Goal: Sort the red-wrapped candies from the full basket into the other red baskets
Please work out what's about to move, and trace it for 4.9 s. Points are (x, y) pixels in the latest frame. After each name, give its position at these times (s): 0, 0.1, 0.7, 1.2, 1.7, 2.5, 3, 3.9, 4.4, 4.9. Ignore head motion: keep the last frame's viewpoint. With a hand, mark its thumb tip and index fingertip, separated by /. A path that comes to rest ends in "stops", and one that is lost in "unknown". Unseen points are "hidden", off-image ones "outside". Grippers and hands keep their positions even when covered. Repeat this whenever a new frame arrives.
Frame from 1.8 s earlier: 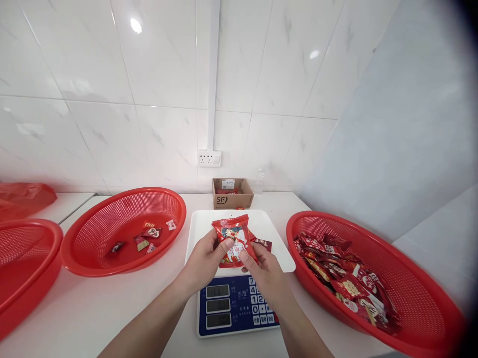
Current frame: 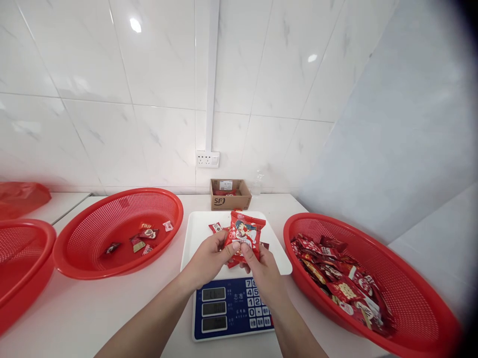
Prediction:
large red cartoon candy packet: (244, 236) (243, 235) (241, 234) (235, 237) (236, 240) (239, 238) (239, 238) (238, 240) (239, 243) (240, 245)
left hand: (242, 241)/(241, 247) (241, 239)/(238, 247) (242, 245)/(243, 246) (230, 236)/(232, 232) (231, 237)/(233, 229) (237, 242)/(240, 250) (236, 243)/(235, 256) (237, 248)/(240, 258) (239, 250)/(240, 263) (244, 255)/(239, 268)
right hand: (243, 242)/(236, 251) (244, 243)/(234, 251) (246, 245)/(238, 257) (252, 239)/(246, 241) (245, 244)/(237, 245) (248, 242)/(242, 246) (247, 243)/(238, 248) (245, 244)/(241, 255) (249, 244)/(243, 259) (251, 247)/(245, 260)

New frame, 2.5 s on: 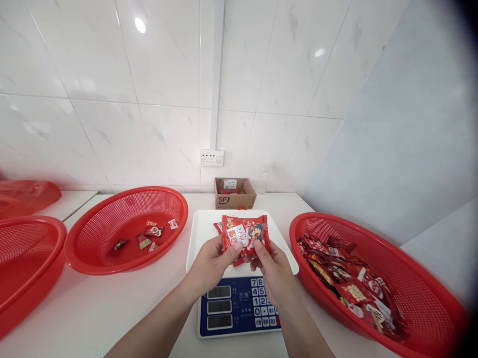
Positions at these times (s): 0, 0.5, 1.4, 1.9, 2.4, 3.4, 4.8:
left hand: (243, 240)/(246, 249) (243, 241)/(241, 255) (244, 246)/(246, 257) (245, 248)/(246, 261) (250, 253)/(246, 266) (247, 242)/(244, 257) (233, 232)/(234, 251)
right hand: (255, 240)/(247, 244) (254, 241)/(244, 247) (251, 242)/(247, 253) (256, 243)/(249, 258) (257, 245)/(251, 259) (254, 241)/(246, 254) (248, 246)/(243, 250)

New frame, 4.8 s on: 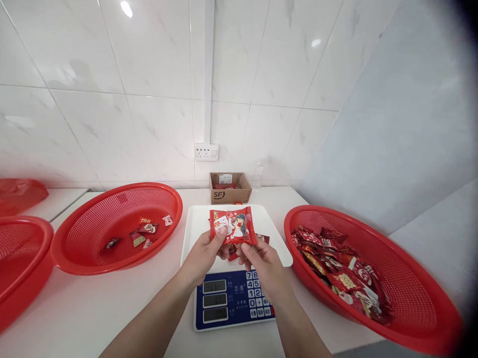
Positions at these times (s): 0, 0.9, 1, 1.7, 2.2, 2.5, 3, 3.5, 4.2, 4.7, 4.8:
large red cartoon candy packet: (232, 226) (240, 235) (241, 235) (240, 236) (232, 241) (237, 247) (239, 245) (237, 244) (240, 239) stops
left hand: (227, 227)/(228, 247) (244, 245)/(246, 251) (244, 244)/(247, 251) (242, 244)/(243, 256) (229, 231)/(228, 231) (235, 240)/(234, 236) (239, 243)/(242, 235) (237, 241)/(239, 234) (238, 240)/(238, 248) (241, 244)/(241, 250) (242, 246)/(244, 250)
right hand: (241, 241)/(237, 245) (246, 241)/(250, 259) (246, 241)/(250, 259) (245, 243)/(247, 261) (238, 249)/(232, 238) (243, 243)/(237, 246) (246, 242)/(240, 245) (247, 239)/(242, 244) (253, 238)/(244, 245) (246, 243)/(241, 248) (248, 242)/(242, 248)

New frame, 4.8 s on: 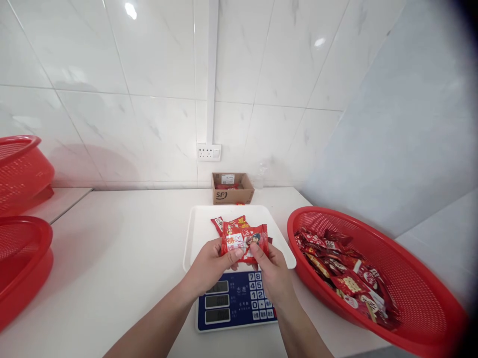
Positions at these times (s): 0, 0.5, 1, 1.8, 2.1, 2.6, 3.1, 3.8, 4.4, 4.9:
large red cartoon candy packet: (245, 242) (242, 237) (245, 239) (248, 246) (245, 248) (245, 254) (255, 249) (265, 245) (240, 275) (240, 269)
red plastic basket: (18, 263) (18, 263) (18, 263) (18, 263) (18, 263) (18, 263) (18, 263) (143, 207) stops
left hand: (245, 247)/(247, 252) (239, 239)/(240, 252) (242, 245)/(245, 254) (251, 256)/(254, 245) (251, 254)/(254, 240) (253, 261)/(258, 246) (219, 231)/(220, 225) (192, 214)/(192, 208) (245, 268)/(242, 273) (244, 271)/(240, 261)
right hand: (251, 243)/(245, 249) (253, 243)/(243, 251) (253, 242)/(253, 261) (253, 241)/(246, 244) (249, 241)/(242, 242) (252, 247)/(240, 242) (259, 241)/(250, 239) (275, 241)/(264, 247) (245, 271)/(237, 269) (247, 266)/(237, 259)

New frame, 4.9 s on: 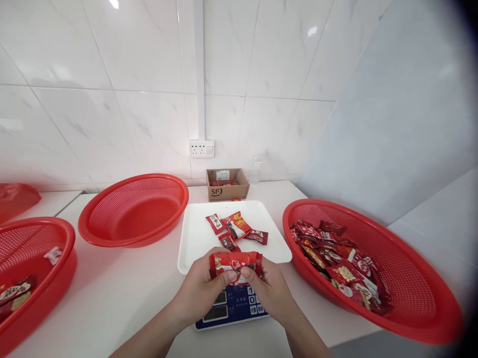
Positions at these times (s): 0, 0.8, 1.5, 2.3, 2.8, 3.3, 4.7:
large red cartoon candy packet: (235, 266) (206, 232) (227, 241) (217, 237) stops
crimson candy packet with white label: (258, 237) (258, 237) (268, 231) (289, 235) (300, 237) (298, 238) (297, 240)
small red candy with white label: (215, 223) (215, 223) (215, 223) (215, 223) (215, 223) (216, 216) (120, 226)
red and yellow candy packet: (236, 226) (236, 226) (236, 226) (236, 226) (236, 226) (236, 226) (224, 203)
left hand: (238, 270)/(235, 259) (205, 234)/(192, 211) (234, 256)/(232, 234) (254, 246)/(247, 221) (214, 212)/(222, 204) (211, 219)/(220, 212) (227, 201)/(225, 196)
right hand: (241, 264)/(232, 257) (260, 239)/(255, 229) (276, 231)/(270, 226) unknown

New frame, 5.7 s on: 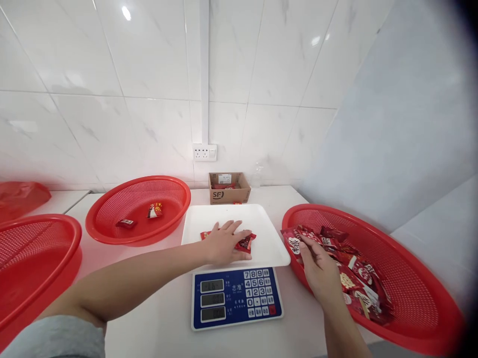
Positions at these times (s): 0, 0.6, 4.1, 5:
large red cartoon candy packet: (213, 239) (215, 223) (162, 217) (162, 217)
crimson candy packet with white label: (293, 243) (293, 244) (226, 228) (226, 228)
small red candy with dark picture: (245, 243) (230, 225) hidden hidden
red and pink patterned candy: hidden hidden (305, 218) (224, 244)
left hand: (252, 259)/(251, 233) (234, 224)/(227, 226) unknown
right hand: (301, 243)/(297, 236) (301, 243)/(297, 237) (304, 215)/(300, 214) (228, 255)/(220, 246)

